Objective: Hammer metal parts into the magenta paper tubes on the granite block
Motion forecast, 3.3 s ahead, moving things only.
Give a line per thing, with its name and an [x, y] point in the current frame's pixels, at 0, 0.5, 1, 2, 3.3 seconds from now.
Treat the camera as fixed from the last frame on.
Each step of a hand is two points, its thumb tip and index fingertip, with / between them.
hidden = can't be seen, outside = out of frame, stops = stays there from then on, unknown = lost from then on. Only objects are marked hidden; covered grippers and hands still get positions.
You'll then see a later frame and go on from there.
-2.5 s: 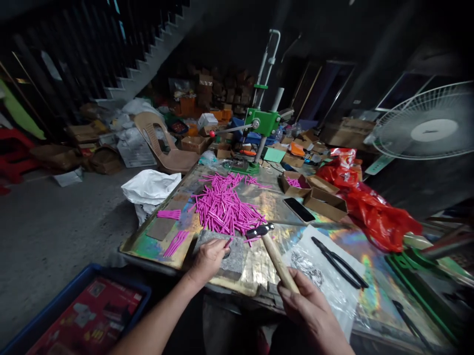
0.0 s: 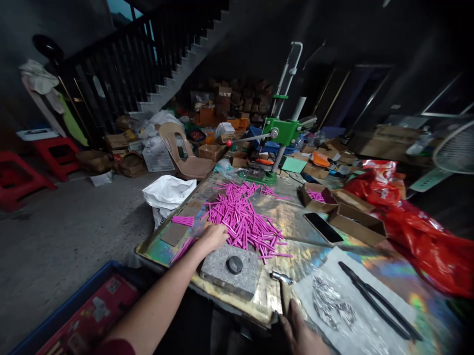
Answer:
magenta paper tube: hidden [238, 226] [264, 335] [277, 328] [274, 319]
left hand: [225, 236]/[225, 240] [237, 231]/[239, 233] [278, 350]/[274, 354] [292, 334]/[281, 338] [287, 324]/[280, 330]
right hand: [286, 313]/[290, 301] [305, 327]/[302, 315] [285, 334]/outside [345, 315]/[339, 315] [341, 329]/[336, 334]

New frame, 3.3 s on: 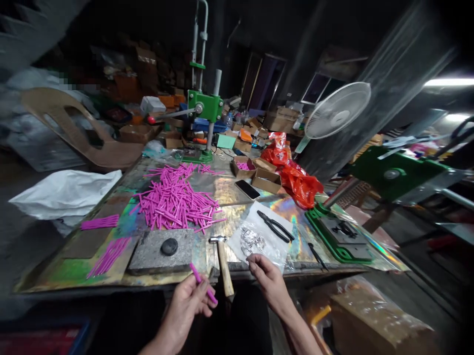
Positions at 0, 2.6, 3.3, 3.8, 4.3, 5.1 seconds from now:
wooden-handled hammer: [224, 263] [224, 263] [224, 263] [223, 260] [216, 251] [215, 211]
magenta paper tube: [203, 283] [155, 246] [160, 244] [167, 244] [168, 243] [171, 244]
left hand: [212, 281]/[210, 288] [158, 244]/[159, 247] [160, 246]/[164, 249] [166, 246]/[169, 253] [166, 247]/[171, 255] [168, 247]/[174, 253]
right hand: [251, 261]/[250, 266] [210, 300]/[209, 298] [217, 296]/[214, 294] [223, 274]/[224, 267] [215, 269]/[216, 253] [214, 255]/[204, 225]

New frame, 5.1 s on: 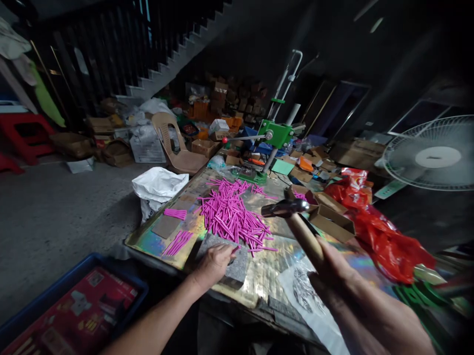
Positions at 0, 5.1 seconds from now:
magenta paper tube: [234, 250] [239, 260]
left hand: [231, 252]/[236, 260] [235, 263]/[238, 270]

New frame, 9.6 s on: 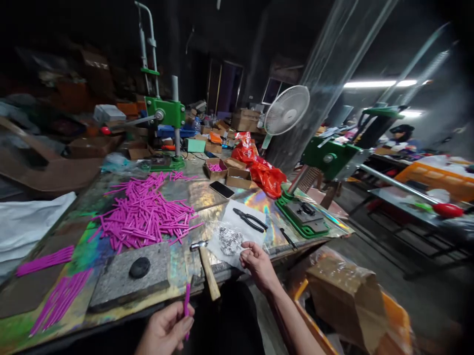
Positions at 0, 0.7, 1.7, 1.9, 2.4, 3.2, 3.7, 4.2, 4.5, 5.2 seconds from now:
wooden-handled hammer: [207, 268] [207, 268] [207, 268] [207, 268] [207, 268] [207, 268] [207, 268] [207, 268] [206, 270] [194, 259]
magenta paper tube: [187, 311] [168, 298] [170, 302] [170, 303] [172, 305] [129, 306] [122, 272] [125, 267] [130, 265] [137, 267]
small metal part: [243, 249] [187, 315] [184, 324] [185, 325] [187, 326] hidden hidden hidden hidden hidden
left hand: [195, 314]/[193, 317] [175, 297]/[178, 299] [177, 299]/[178, 302] [177, 300]/[178, 301] [179, 301]/[180, 309] [138, 295]/[140, 300] [127, 270]/[128, 275] [127, 271]/[131, 274] [131, 271]/[137, 272] [134, 271]/[142, 275]
right hand: [242, 254]/[244, 247] [191, 315]/[194, 302] [187, 321]/[190, 309] [186, 322]/[189, 310] [187, 321]/[193, 307] [175, 313]/[175, 303] unknown

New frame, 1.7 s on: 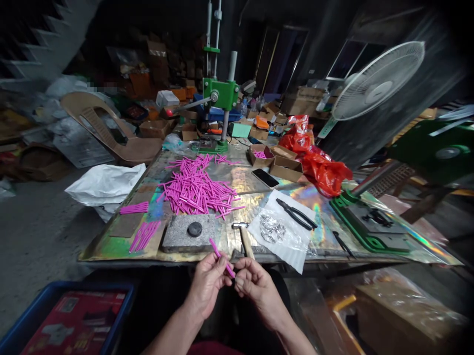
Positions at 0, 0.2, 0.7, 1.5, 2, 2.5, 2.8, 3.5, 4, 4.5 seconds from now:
wooden-handled hammer: [247, 244] [247, 244] [247, 244] [247, 244] [247, 244] [247, 244] [246, 245] [242, 232] [230, 212] [222, 219]
magenta paper tube: [222, 258] [222, 259] [223, 261] [191, 250] [183, 225] [185, 223] [188, 222] [193, 225] stops
left hand: [229, 257]/[228, 261] [230, 258]/[228, 260] [231, 260]/[229, 266] [200, 244]/[199, 249] [188, 225]/[188, 229] [188, 226]/[190, 230] [190, 227]/[194, 229] [193, 228]/[198, 232] stops
right hand: [238, 276]/[238, 269] [238, 277]/[237, 270] [237, 277]/[239, 269] [226, 268]/[223, 261] unknown

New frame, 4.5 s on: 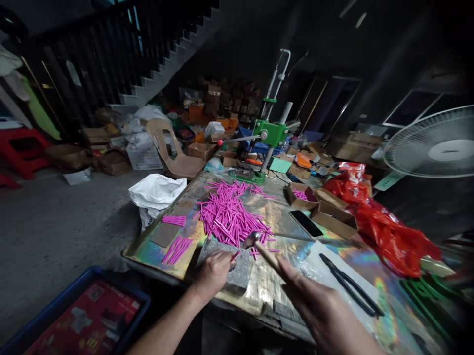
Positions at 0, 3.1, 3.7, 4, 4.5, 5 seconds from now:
wooden-handled hammer: [271, 260] [279, 295] stops
magenta paper tube: [234, 256] [197, 232] stops
magenta paper tube: hidden [217, 254] [257, 306] [255, 306] [256, 312] [257, 316]
left hand: [230, 256]/[235, 266] [225, 260]/[221, 256] [273, 313]/[266, 316] [270, 316]/[260, 314] [271, 320]/[260, 319] [272, 324]/[264, 326]
right hand: [290, 290]/[275, 258] [277, 326]/[269, 317] [271, 326]/[268, 342] [341, 304]/[332, 304] [323, 296]/[325, 300] [339, 304]/[335, 306]

